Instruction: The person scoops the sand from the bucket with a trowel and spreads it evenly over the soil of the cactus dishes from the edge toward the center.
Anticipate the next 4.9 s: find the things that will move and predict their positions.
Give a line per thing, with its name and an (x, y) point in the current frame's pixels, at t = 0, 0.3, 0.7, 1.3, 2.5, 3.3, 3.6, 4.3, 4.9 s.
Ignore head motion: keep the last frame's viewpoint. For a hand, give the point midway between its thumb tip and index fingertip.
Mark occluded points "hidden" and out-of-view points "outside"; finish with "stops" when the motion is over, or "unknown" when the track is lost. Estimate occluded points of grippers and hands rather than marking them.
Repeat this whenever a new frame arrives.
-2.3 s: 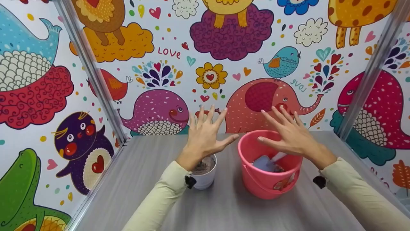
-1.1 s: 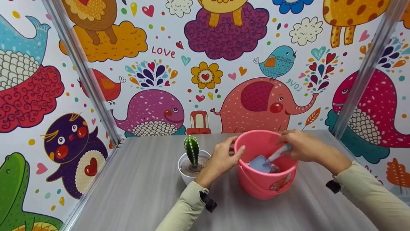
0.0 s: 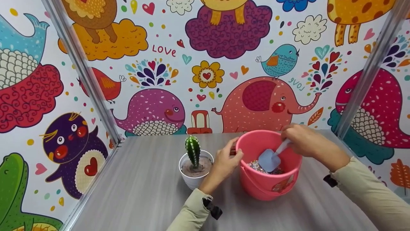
light blue plastic trowel: (276, 153) (273, 154) (271, 156) (269, 159) (269, 160) (268, 165) (267, 164) (270, 156) (272, 153)
right hand: (282, 149) (279, 149) (279, 150) (278, 154) (275, 158) (276, 167) (276, 167) (283, 158) (285, 154)

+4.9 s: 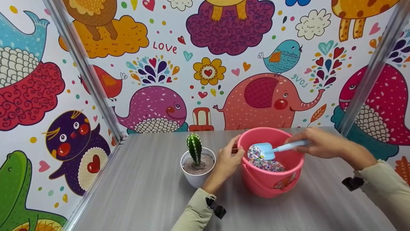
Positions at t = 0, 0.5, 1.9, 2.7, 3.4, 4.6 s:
light blue plastic trowel: (274, 150) (274, 148) (264, 141) (246, 141) (238, 143) (230, 143)
left hand: (242, 144) (242, 144) (195, 132) (192, 153) (196, 164) (193, 165)
right hand: (288, 152) (288, 151) (276, 145) (259, 145) (248, 145) (241, 145)

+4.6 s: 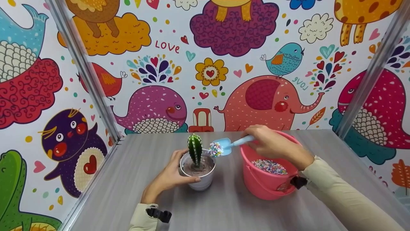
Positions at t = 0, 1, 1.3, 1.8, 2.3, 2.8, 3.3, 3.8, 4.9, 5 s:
light blue plastic trowel: (233, 144) (232, 145) (231, 144) (230, 144) (229, 144) (228, 143) (228, 143) (225, 143) (224, 139) (224, 139)
right hand: (244, 147) (242, 147) (241, 148) (240, 146) (239, 146) (239, 145) (237, 146) (235, 146) (231, 143) (232, 143)

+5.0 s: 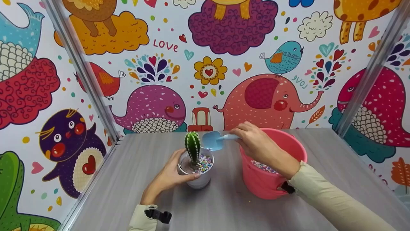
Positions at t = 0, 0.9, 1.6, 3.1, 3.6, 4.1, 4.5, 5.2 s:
light blue plastic trowel: (223, 138) (223, 137) (247, 135) (281, 146) (279, 151) (275, 153) (273, 158) (269, 161)
left hand: (193, 164) (192, 164) (188, 156) (237, 147) (245, 147) stops
right hand: (231, 142) (232, 141) (260, 139) (289, 148) (283, 154) (276, 154) (274, 159) (272, 161)

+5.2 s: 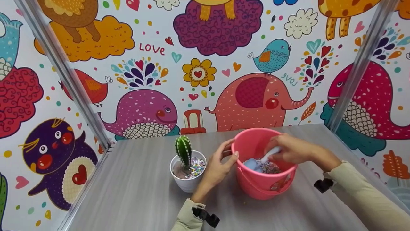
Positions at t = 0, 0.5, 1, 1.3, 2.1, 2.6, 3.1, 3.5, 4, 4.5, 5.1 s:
light blue plastic trowel: (261, 161) (262, 159) (263, 155) (265, 152) (268, 150) (269, 148) (267, 147) (263, 146) (257, 143) (247, 143) (232, 146)
left hand: (237, 149) (236, 149) (236, 149) (236, 149) (236, 150) (235, 148) (212, 139) (176, 137) (179, 149) (184, 161) (187, 165)
right hand: (265, 162) (267, 159) (270, 154) (274, 152) (280, 150) (281, 148) (279, 147) (276, 147) (270, 145) (258, 144) (241, 146)

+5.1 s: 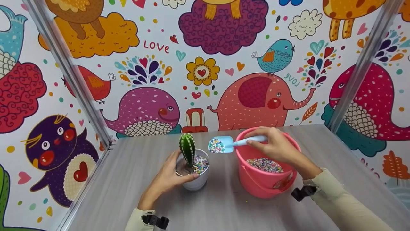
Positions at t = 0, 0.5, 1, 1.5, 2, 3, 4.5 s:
light blue plastic trowel: (236, 144) (229, 146) (224, 148) (222, 149) (221, 149) (220, 149) (222, 145)
right hand: (245, 144) (237, 147) (231, 149) (228, 150) stops

